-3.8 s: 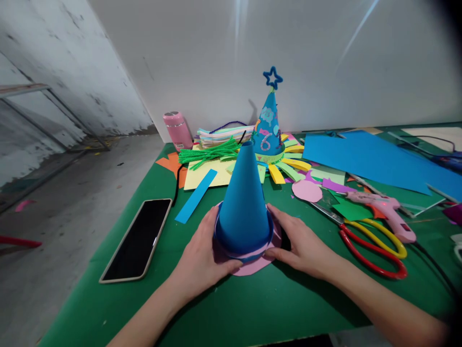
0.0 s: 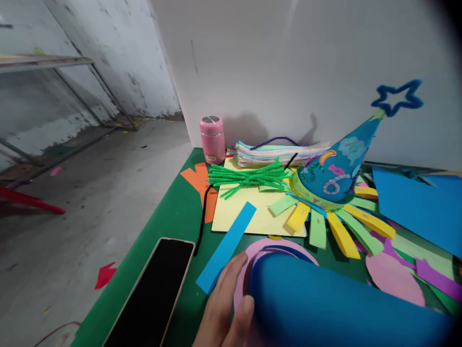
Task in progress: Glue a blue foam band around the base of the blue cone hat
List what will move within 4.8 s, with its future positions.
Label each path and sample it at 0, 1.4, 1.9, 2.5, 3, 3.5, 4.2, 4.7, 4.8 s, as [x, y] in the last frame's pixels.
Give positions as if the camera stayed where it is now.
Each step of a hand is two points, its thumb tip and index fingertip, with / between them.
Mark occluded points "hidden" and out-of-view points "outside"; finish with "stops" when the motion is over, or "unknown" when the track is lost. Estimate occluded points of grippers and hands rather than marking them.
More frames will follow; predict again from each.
blue cone hat with pink brim: [318, 304] [307, 286] [307, 286] [315, 306] [318, 299] [320, 266] [329, 277] [329, 266] [327, 267]
left hand: [245, 301]/[242, 258] [257, 272]/[268, 254] [256, 273]/[263, 251] outside/[274, 248] outside/[285, 318] outside outside outside outside

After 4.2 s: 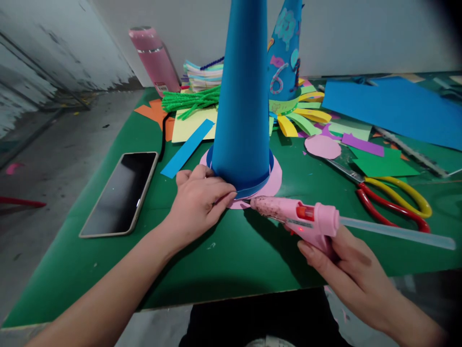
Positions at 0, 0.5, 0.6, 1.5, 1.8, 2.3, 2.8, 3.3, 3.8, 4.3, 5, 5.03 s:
blue cone hat with pink brim: [242, 120] [241, 111] [241, 113] [242, 112] [242, 112] [242, 114] [242, 113] [242, 114] [241, 116] [241, 118] stops
pink hot glue gun: [305, 221] [295, 217] [293, 216] [284, 213] [282, 212] [281, 211] [286, 212] [286, 212] [295, 211] [301, 209] [313, 206] [313, 206]
left hand: [234, 195]/[234, 198] [229, 191]/[229, 197] [228, 189]/[227, 196] [227, 188]/[226, 196] [226, 189]/[226, 196] [226, 189]/[226, 197] [227, 190]/[225, 197] [226, 190]/[224, 199] stops
right hand: [305, 248]/[304, 245] [295, 244]/[285, 225] [294, 243]/[283, 221] [287, 239]/[279, 225] [285, 237]/[278, 226] [286, 237]/[279, 225] [289, 238]/[288, 236] [289, 239]/[289, 238] [298, 237]/[288, 221] [306, 235]/[310, 242] [316, 232]/[314, 233] [317, 232]/[316, 236]

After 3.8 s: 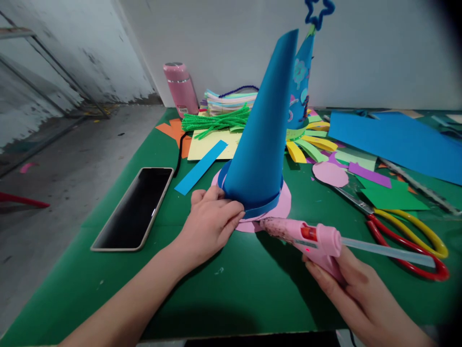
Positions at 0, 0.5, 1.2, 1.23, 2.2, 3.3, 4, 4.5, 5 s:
blue cone hat with pink brim: [260, 145] [259, 147] [258, 148] [258, 148] [258, 153] [256, 154] stops
pink hot glue gun: [309, 240] [315, 239] [327, 236] [327, 236] [344, 240] [358, 245] [345, 241] stops
left hand: [242, 214]/[238, 222] [243, 214]/[238, 223] [244, 214]/[239, 224] [244, 214]/[239, 224] [247, 217]/[246, 222] [268, 216]/[259, 224] [262, 213]/[253, 225] [268, 215]/[261, 223] [268, 216]/[266, 216]
right hand: [313, 269]/[302, 251] [321, 268]/[326, 277] [331, 266]/[329, 267] [332, 266]/[331, 269] [344, 268]/[331, 251] [360, 273]/[353, 270] [350, 272]/[347, 273] [352, 271]/[343, 266] [351, 271]/[351, 279]

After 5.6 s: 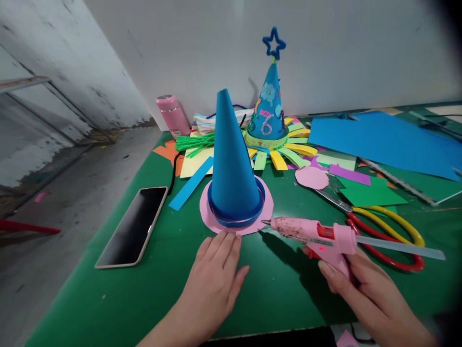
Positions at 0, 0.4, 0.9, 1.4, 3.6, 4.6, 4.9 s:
blue cone hat with pink brim: [233, 175] [239, 180] [242, 179] [241, 181] hidden [241, 189] [241, 189]
pink hot glue gun: [323, 241] [319, 247] [307, 259] [306, 256] hidden hidden [319, 252]
left hand: [244, 265]/[243, 241] [234, 272]/[237, 244] [216, 267]/[226, 249] [219, 267]/[229, 246] unknown
right hand: [325, 268]/[329, 280] [322, 276]/[312, 263] [310, 286]/[298, 269] [309, 285]/[297, 261] unknown

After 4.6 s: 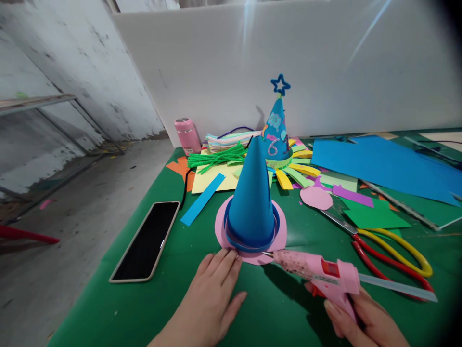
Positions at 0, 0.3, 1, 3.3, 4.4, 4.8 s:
blue cone hat with pink brim: [252, 207] [252, 207] [251, 208] [252, 202] [252, 188] [247, 183]
pink hot glue gun: hidden [329, 274] [332, 273] [340, 274] [314, 255] [307, 258]
left hand: [243, 293]/[245, 261] [242, 292]/[245, 260] [241, 295]/[245, 265] [250, 292]/[250, 262] [255, 243]/[256, 244] [245, 246]/[246, 251]

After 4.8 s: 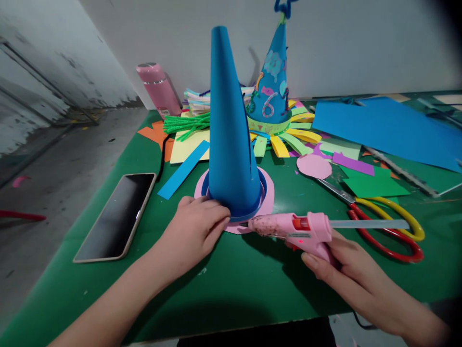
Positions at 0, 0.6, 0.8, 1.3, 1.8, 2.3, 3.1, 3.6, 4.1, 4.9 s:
pink hot glue gun: [300, 231] [288, 232] [288, 233] [282, 237] [276, 244] [272, 246] [280, 242] [274, 241] [287, 239] [299, 234]
right hand: [305, 256]/[294, 246] [290, 257]/[278, 245] [291, 258]/[281, 248] [289, 262]/[277, 251] [286, 265]/[270, 241] [287, 268]/[272, 240] [289, 267]/[274, 242] [287, 266]/[271, 247] [294, 263]/[290, 265] [306, 261]/[298, 252]

